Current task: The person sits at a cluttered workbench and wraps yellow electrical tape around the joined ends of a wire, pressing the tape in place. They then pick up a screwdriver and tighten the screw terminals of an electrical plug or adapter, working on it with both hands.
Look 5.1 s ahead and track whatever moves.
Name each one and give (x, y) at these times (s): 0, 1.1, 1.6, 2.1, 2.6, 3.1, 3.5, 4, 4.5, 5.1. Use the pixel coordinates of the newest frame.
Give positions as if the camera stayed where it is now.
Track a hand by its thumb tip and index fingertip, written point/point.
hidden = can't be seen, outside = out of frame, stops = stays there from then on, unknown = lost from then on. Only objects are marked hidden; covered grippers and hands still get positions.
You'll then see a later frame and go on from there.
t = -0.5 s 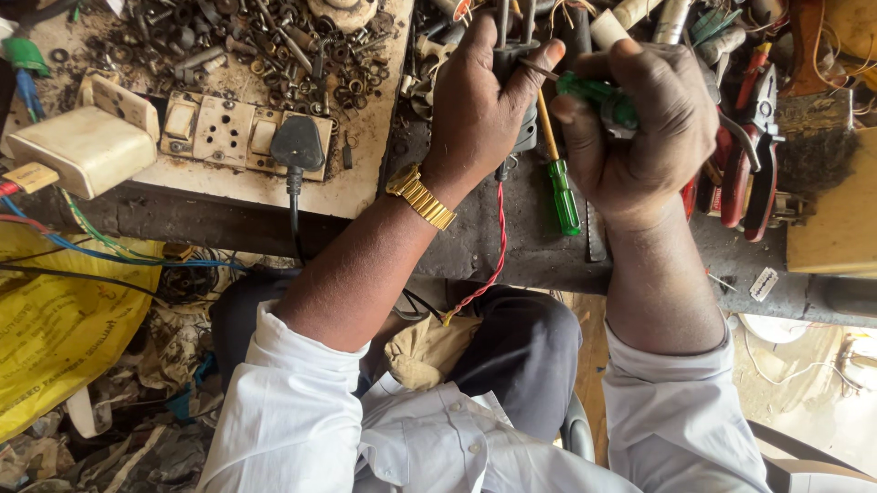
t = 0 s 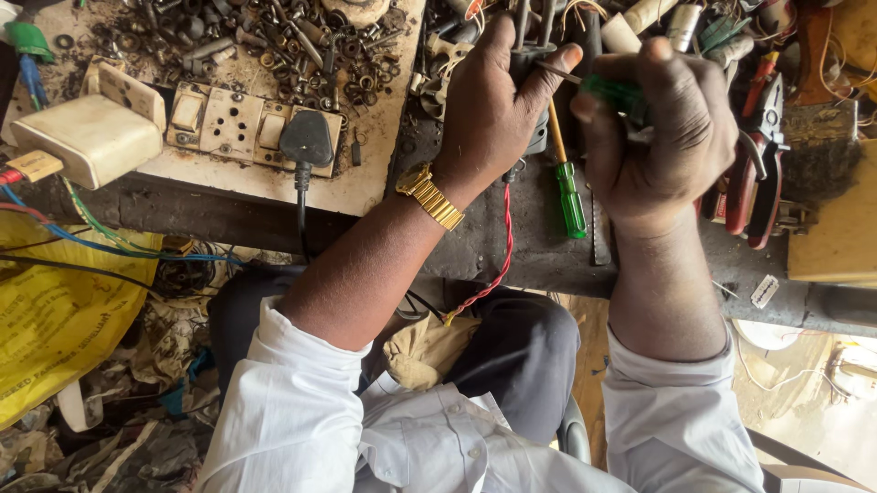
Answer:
green-handled screwdriver: (598, 88) (589, 103) (597, 100) (597, 102) (582, 109) (597, 104) (593, 101) (601, 105) (601, 113) (598, 141)
grey two-pronged electrical device with red twisted wire: (532, 71) (531, 69) (526, 66) (529, 71) (529, 68) (529, 68) (522, 72) (512, 73) (517, 76) (534, 67)
left hand: (575, 57)/(547, 37) (583, 59)/(547, 19) (578, 57)/(541, 10) (579, 65)/(543, 22) (577, 57)/(538, 7) (578, 62)/(545, 20) (567, 66)/(532, 43) (555, 68)/(522, 50) (564, 65)/(530, 44) (588, 68)/(551, 38)
right hand: (592, 79)/(661, 41) (573, 110)/(638, 72) (586, 96)/(636, 72) (561, 93)/(635, 87) (572, 113)/(615, 92) (571, 104)/(624, 83) (557, 91)/(622, 84) (563, 92)/(635, 78) (575, 106)/(640, 93) (600, 174)/(633, 146)

